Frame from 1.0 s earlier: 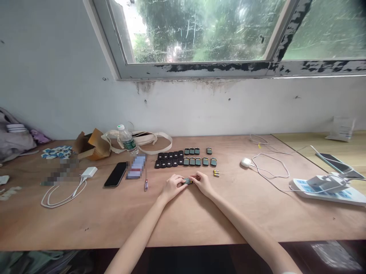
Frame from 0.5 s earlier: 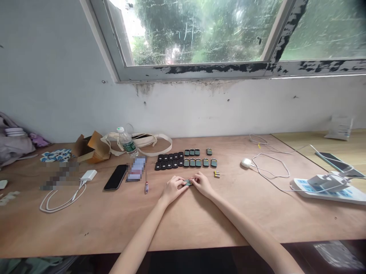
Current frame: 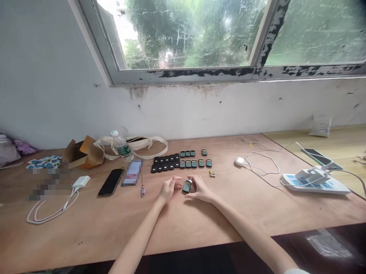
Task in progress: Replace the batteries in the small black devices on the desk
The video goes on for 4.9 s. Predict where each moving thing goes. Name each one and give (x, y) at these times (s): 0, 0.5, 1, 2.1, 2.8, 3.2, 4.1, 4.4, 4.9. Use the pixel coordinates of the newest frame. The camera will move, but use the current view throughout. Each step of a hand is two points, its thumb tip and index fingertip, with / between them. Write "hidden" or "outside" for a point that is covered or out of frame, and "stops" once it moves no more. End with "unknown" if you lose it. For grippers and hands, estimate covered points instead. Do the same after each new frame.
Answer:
small black device with screen: (186, 186) (198, 153) hidden (197, 153) stops
small black device with screen: (193, 153) (193, 153) (193, 152) (185, 185) (185, 184) (185, 184) (184, 185) (184, 185) (189, 183)
left hand: (175, 176)/(182, 179) (167, 173)/(177, 180) (166, 172)/(177, 180) (185, 189)/(185, 184) (183, 189)/(183, 189) (183, 189)/(183, 189) (183, 190)/(182, 191) (185, 191)/(183, 190) (175, 178)/(182, 187)
right hand: (187, 194)/(187, 177) (198, 159)/(198, 148) (195, 156)/(193, 145) (214, 175)/(212, 175) (186, 177)/(187, 177) (187, 179)/(188, 180) (187, 179)/(191, 187) (189, 184)/(185, 183) (189, 187)/(187, 171)

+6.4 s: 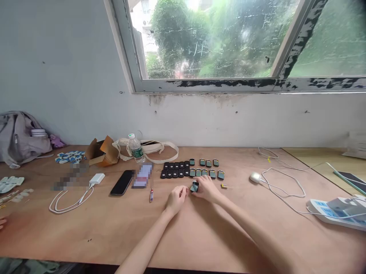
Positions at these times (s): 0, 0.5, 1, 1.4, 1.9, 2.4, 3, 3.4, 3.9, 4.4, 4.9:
small black device with screen: (194, 186) (195, 195) stops
left hand: (185, 187)/(189, 191) (194, 203)/(194, 190) (192, 200)/(193, 196) (192, 200)/(194, 197) (193, 201)/(195, 198) (193, 194)/(192, 187) stops
right hand: (194, 191)/(193, 179) (198, 200)/(196, 190) (199, 198)/(198, 192) (198, 198)/(197, 193) (197, 200)/(196, 194) (198, 198)/(196, 191) stops

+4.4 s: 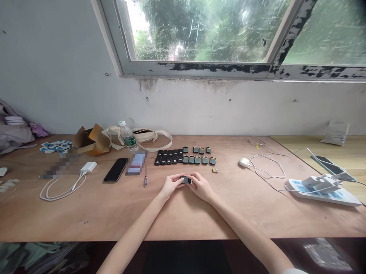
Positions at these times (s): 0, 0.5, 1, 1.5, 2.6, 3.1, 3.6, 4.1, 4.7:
left hand: (185, 178)/(185, 174) (185, 178)/(185, 173) (185, 179)/(184, 173) (185, 179)/(185, 174) (184, 177)/(184, 174) (184, 177)/(185, 175) (186, 179)/(185, 173) (186, 182)/(186, 177) (184, 184)/(186, 185)
right hand: (190, 182)/(185, 177) (190, 182)/(186, 176) (190, 182)/(187, 177) (189, 183)/(186, 177) (189, 183)/(185, 176) (189, 183)/(185, 176) (190, 182)/(186, 176) (189, 184)/(185, 179) (199, 174)/(198, 171)

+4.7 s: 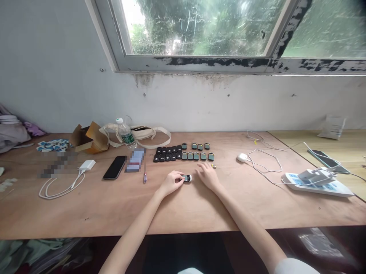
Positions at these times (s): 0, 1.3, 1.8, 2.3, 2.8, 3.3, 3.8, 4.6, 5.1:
small black device with screen: (187, 178) (186, 177) (187, 177) (187, 177) (187, 177) (187, 178) (191, 159) (189, 145) (189, 145)
small black device with screen: (184, 145) (184, 145) (184, 145) (184, 145) (184, 145) (184, 145) (184, 145) (184, 145) (189, 171)
left hand: (183, 180)/(185, 180) (185, 182)/(187, 180) (185, 181)/(188, 180) (185, 181)/(188, 180) (186, 181)/(187, 180) (187, 182)/(186, 180) (177, 171)/(182, 175) (178, 167)/(182, 174) (177, 167)/(180, 166)
right hand: (198, 170)/(196, 167) (188, 172)/(187, 173) (188, 174)/(189, 176) (189, 173)/(190, 176) (189, 174)/(191, 180) (191, 177)/(189, 170) (188, 164)/(191, 151) (186, 148)/(185, 138) (187, 175)/(190, 164)

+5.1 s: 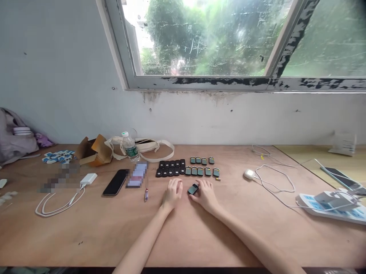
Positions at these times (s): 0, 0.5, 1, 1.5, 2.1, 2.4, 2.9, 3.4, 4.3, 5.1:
small black device with screen: (193, 189) (194, 192) (195, 192) (194, 194) (193, 194) (193, 194) (193, 193) (194, 198) (188, 160) (188, 160)
small black device with screen: (216, 172) (216, 172) (216, 172) (216, 172) (216, 172) (216, 172) (216, 172) (216, 172) (216, 172) (215, 182)
small yellow battery: (218, 179) (218, 180) (205, 188) (198, 191) hidden hidden hidden hidden hidden hidden
left hand: (181, 184)/(184, 183) (192, 198)/(194, 196) (192, 198)/(194, 195) (192, 197)/(195, 196) (192, 197)/(195, 197) (192, 198)/(195, 196) (192, 198)/(194, 196) (186, 190)/(190, 184) (179, 186)/(183, 181) (179, 188)/(184, 185)
right hand: (191, 193)/(194, 181) (218, 180)/(220, 179) (207, 186)/(207, 187) (199, 188)/(199, 190) (196, 189)/(195, 192) (197, 189)/(196, 196) (198, 190)/(194, 189) (193, 205)/(194, 186) (186, 164)/(188, 154) (213, 187)/(217, 174)

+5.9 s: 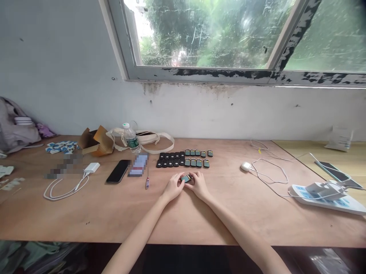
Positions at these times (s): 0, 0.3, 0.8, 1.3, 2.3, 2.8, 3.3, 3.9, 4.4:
small black device with screen: (186, 179) (185, 181) (186, 181) (187, 180) (189, 178) (188, 178) (188, 179) (205, 165) (212, 165)
left hand: (183, 180)/(185, 173) (186, 184)/(188, 176) (187, 184)/(187, 180) (189, 183)/(189, 180) (189, 182)/(189, 181) (187, 180)/(186, 179) (185, 176)/(185, 177) (178, 171)/(181, 171) (182, 176)/(182, 173)
right hand: (184, 183)/(187, 174) (191, 177)/(188, 176) (192, 177)/(190, 180) (193, 175)/(193, 179) (190, 176)/(191, 178) (206, 172)/(206, 171) (198, 180)/(200, 173) (203, 170)/(209, 159) (213, 169)/(212, 156)

